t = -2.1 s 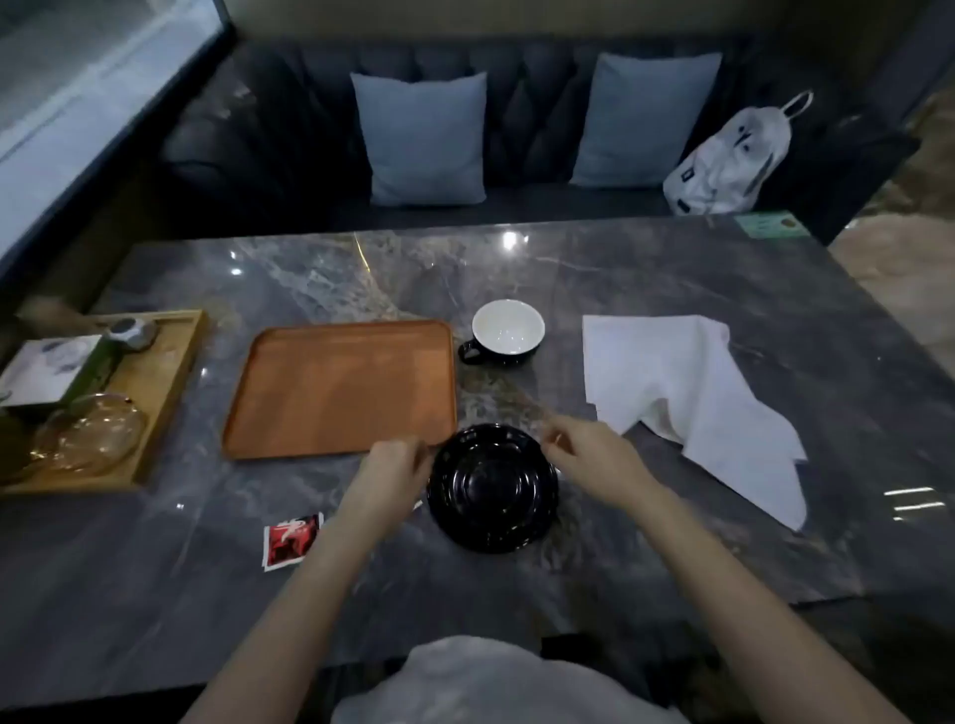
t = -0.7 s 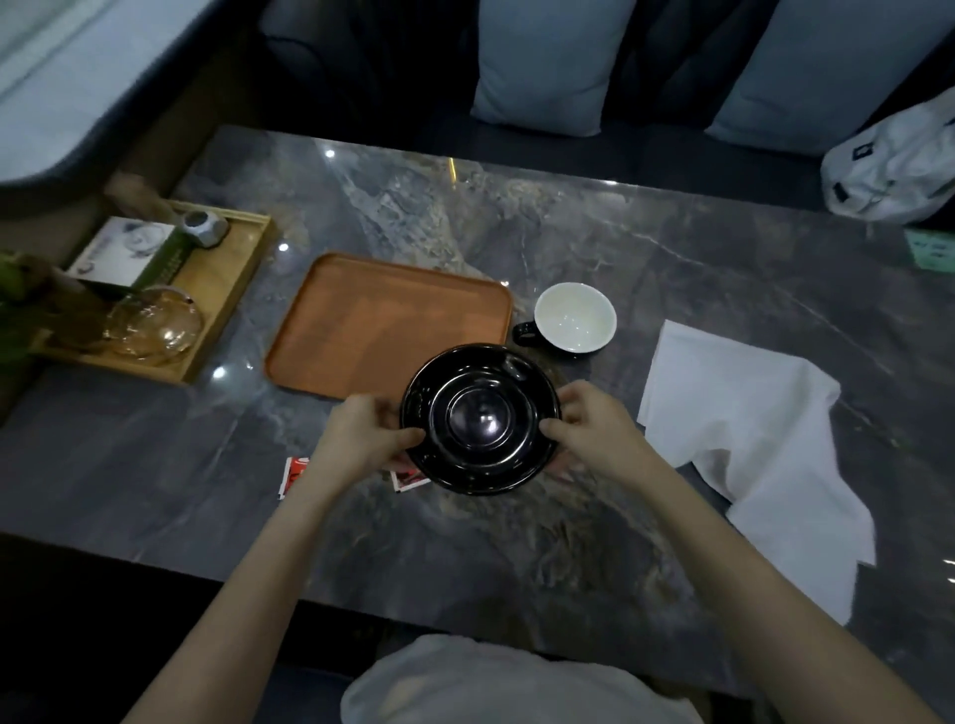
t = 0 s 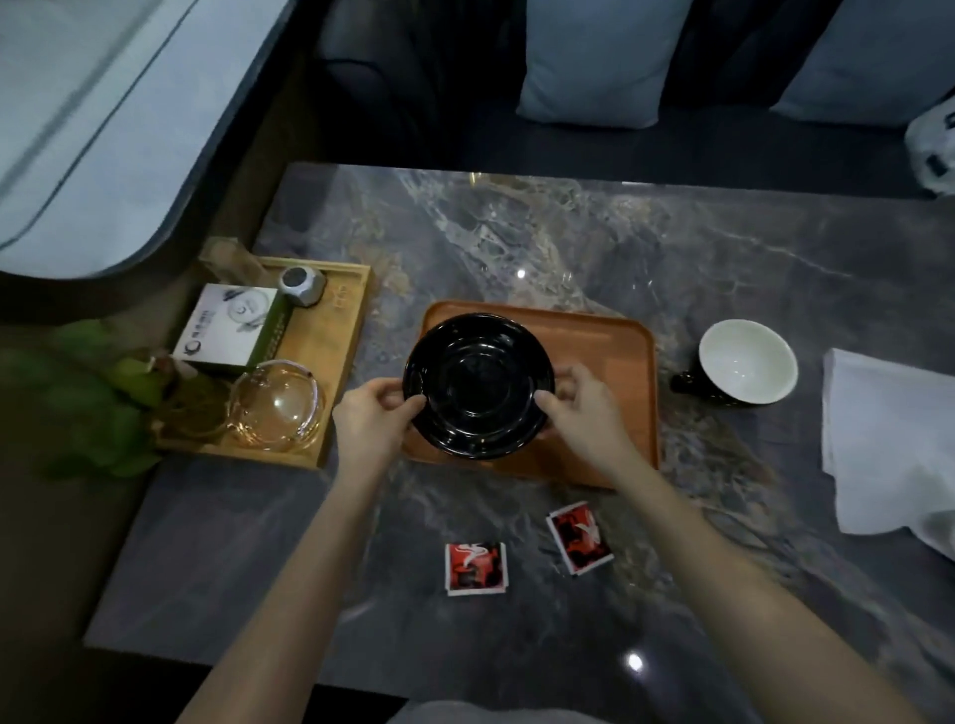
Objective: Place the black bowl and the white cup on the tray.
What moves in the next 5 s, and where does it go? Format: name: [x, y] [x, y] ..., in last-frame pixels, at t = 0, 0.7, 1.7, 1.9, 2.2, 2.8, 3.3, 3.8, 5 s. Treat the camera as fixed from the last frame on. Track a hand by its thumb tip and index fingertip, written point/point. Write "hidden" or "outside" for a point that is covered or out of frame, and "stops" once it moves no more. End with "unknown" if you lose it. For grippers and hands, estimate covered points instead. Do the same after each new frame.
cup, white inside and black outside: [742, 366] [742, 366] [742, 366] [742, 366] [742, 366] [738, 366] [697, 334] [522, 344] [468, 361]
left hand: [423, 396]/[410, 387] [423, 386]/[411, 381] [567, 342]/[545, 360] [650, 346]/[632, 343] [703, 389]/[686, 332] [670, 384]/[676, 373] [635, 367]/[633, 344] [470, 384]/[464, 361] [436, 396]/[421, 382]
right hand: [537, 393]/[543, 375] [520, 384]/[525, 369] [684, 338]/[674, 339] [782, 330]/[769, 323] [783, 371]/[802, 325] [787, 374]/[764, 343] [750, 340]/[721, 306] [570, 350]/[561, 312] [513, 361]/[516, 352]

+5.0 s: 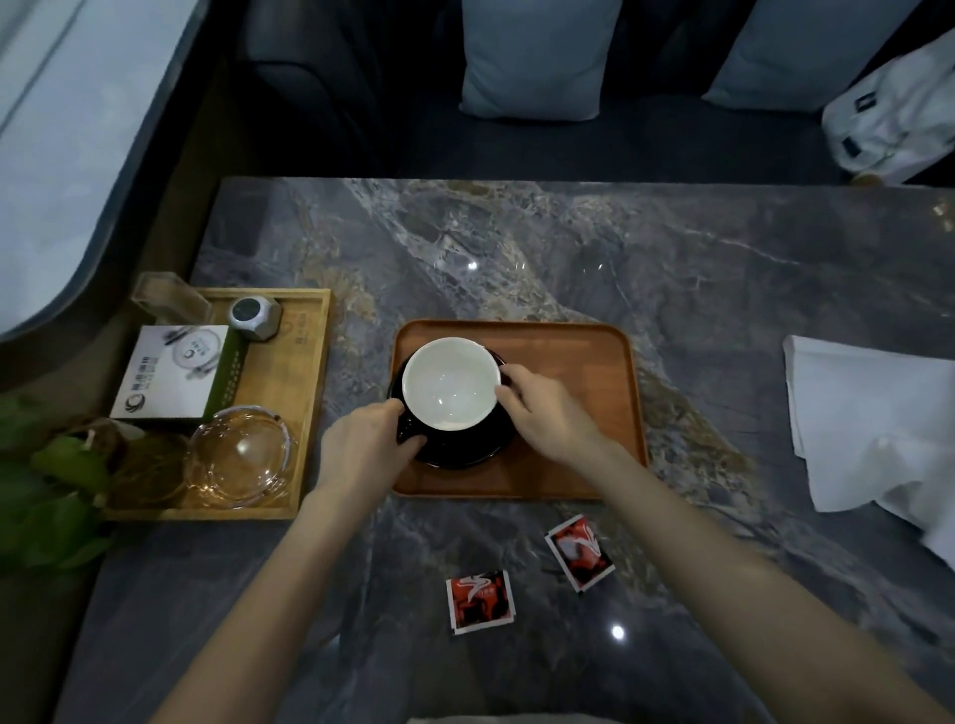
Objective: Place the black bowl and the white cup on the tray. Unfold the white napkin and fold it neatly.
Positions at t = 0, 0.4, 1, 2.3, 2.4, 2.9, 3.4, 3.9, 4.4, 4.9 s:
white cloth napkin: [877, 430] [877, 430] [877, 430] [846, 456] [829, 433] [835, 415] [908, 444] [763, 466] [759, 455] [740, 454]
left hand: [421, 427]/[404, 413] [510, 414]/[476, 373] [854, 516]/[840, 440] outside outside outside/[937, 357] [906, 361]/[921, 348] [725, 308]/[707, 310] [837, 410]/[761, 370] [767, 400]/[731, 371]
right hand: [499, 382]/[498, 371] [623, 407]/[615, 385] [887, 503]/[896, 416] [952, 404]/[935, 385] [947, 408]/[925, 395] outside outside [911, 339]/[954, 363] [847, 282]/[858, 290] [882, 345]/[875, 332]

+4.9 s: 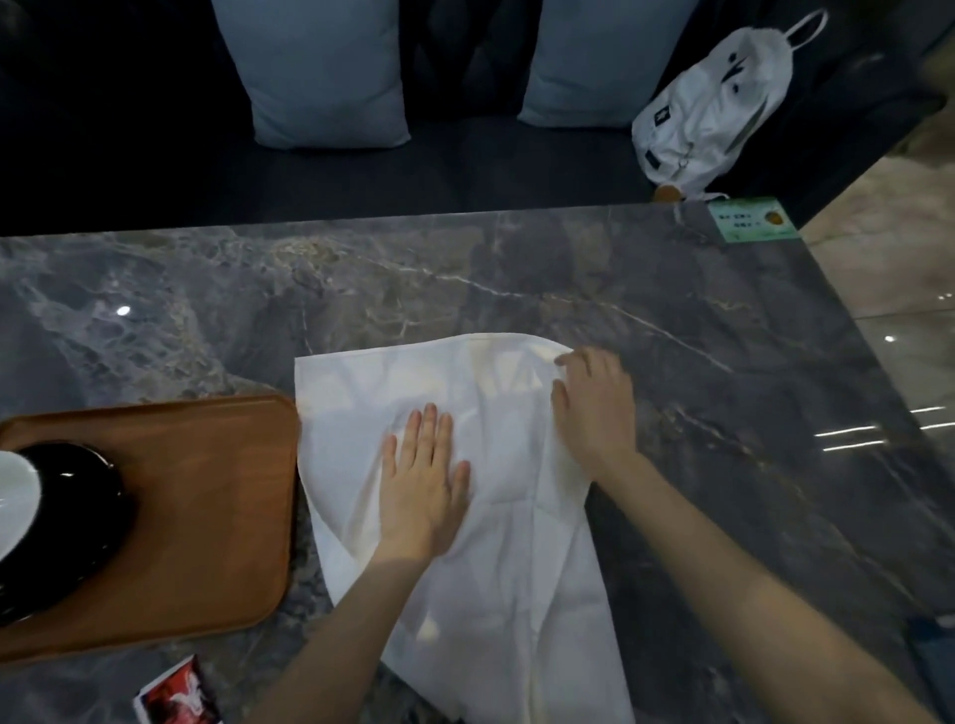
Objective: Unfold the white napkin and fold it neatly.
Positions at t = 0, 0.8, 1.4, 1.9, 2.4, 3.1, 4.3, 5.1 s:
white cloth napkin: [477, 515] [502, 522] [505, 505] [506, 533] [507, 542] [507, 557] [501, 543] [506, 527]
left hand: [460, 463]/[439, 427] [461, 460]/[440, 414] [522, 571]/[504, 527] [433, 659]/[419, 599] outside/[385, 672] outside [493, 473]/[479, 422] [495, 476]/[478, 434]
right hand: [565, 388]/[565, 372] [584, 451]/[596, 401] [540, 537]/[548, 476] [537, 554]/[552, 488] [428, 643]/[439, 571] [418, 677]/[418, 577] [506, 447]/[499, 414] [492, 360]/[487, 357]

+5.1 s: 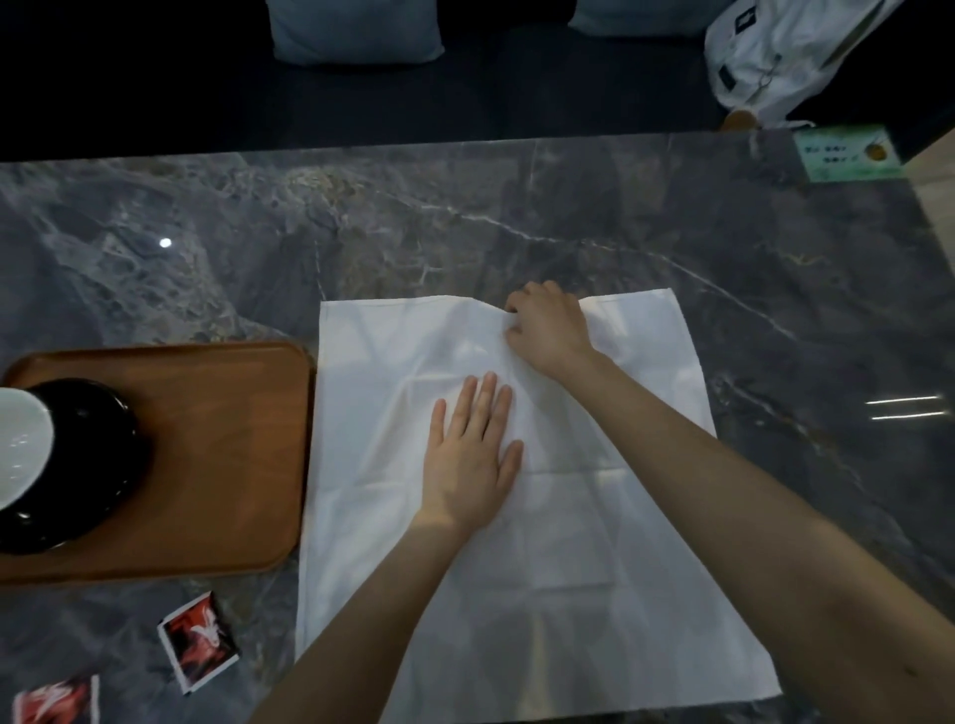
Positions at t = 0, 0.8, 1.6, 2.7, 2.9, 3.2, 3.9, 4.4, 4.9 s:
white cloth napkin: [522, 493] [510, 608] [514, 620] [500, 626] [498, 618] [503, 625] [503, 646] [514, 662] [502, 696]
left hand: [514, 440]/[499, 393] [445, 495]/[456, 505] outside outside/[597, 708] [592, 710]/[627, 706] [569, 711]/[603, 721] [591, 723]/[612, 712] outside/[491, 718] outside
right hand: [518, 315]/[512, 310] [596, 539]/[572, 525] [722, 693]/[713, 679] [739, 698]/[740, 690] [749, 704]/[757, 699] [769, 715]/[753, 712] [717, 688]/[707, 656] [622, 637]/[625, 571] [626, 634]/[624, 579]

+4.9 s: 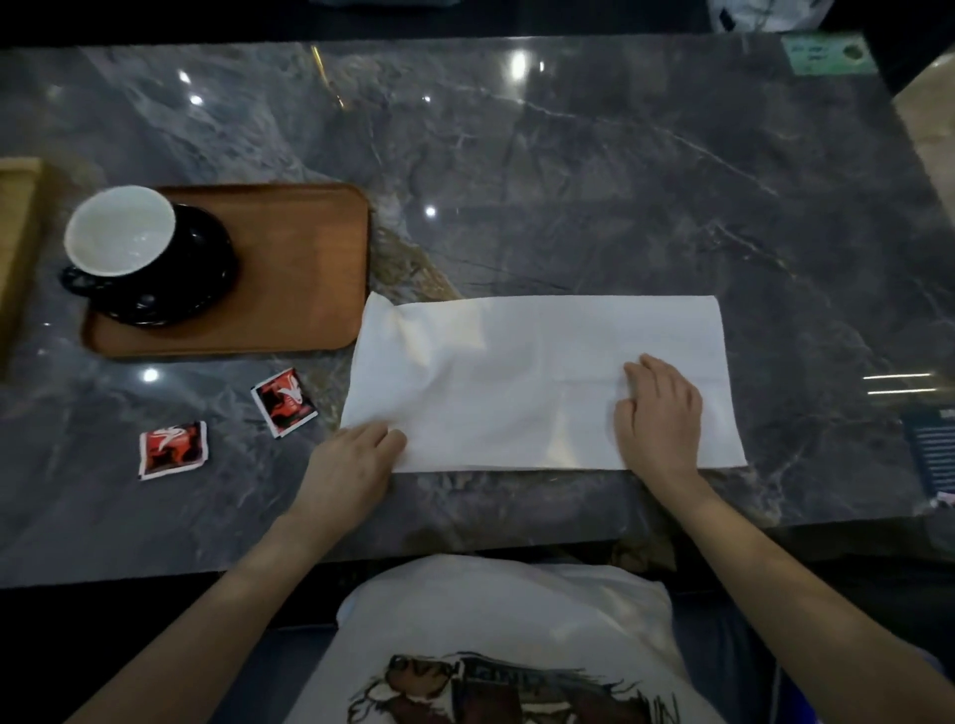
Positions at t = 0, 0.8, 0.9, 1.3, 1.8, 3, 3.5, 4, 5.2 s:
white cloth napkin: [540, 384] [546, 379] [547, 377] [555, 375] stops
left hand: [376, 466]/[383, 461] [384, 333]/[379, 343] [369, 328]/[372, 344] [378, 341]/[370, 331] [473, 365]/[466, 326] [540, 417]/[527, 373] [477, 407]/[461, 364] [548, 343]/[532, 296] [558, 340]/[544, 295]
right hand: [632, 398]/[631, 375] [468, 390]/[486, 333] [471, 390]/[493, 332] [484, 391]/[509, 332] [482, 375]/[497, 329] [547, 347]/[549, 315] [544, 366]/[554, 330] [548, 341]/[553, 312] [599, 401]/[619, 361]

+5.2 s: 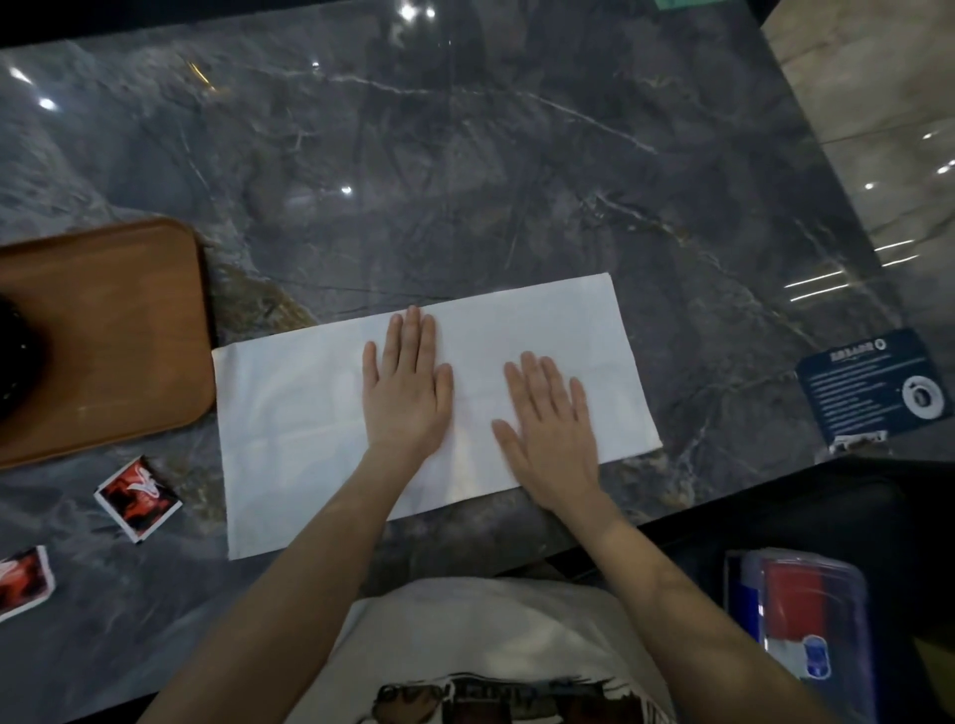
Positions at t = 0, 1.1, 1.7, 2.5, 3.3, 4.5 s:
white cloth napkin: [433, 415] [433, 415] [431, 404] [383, 431] [320, 435] [310, 438]
left hand: [441, 362]/[421, 311] [427, 349]/[416, 299] [460, 350]/[451, 300] [569, 376]/[535, 303] [347, 395]/[338, 349] [229, 506]/[236, 508]
right hand: [500, 417]/[516, 366] [535, 304]/[538, 278] [578, 305]/[588, 274] [536, 303]/[535, 305] [306, 296]/[322, 303] [216, 349]/[227, 352]

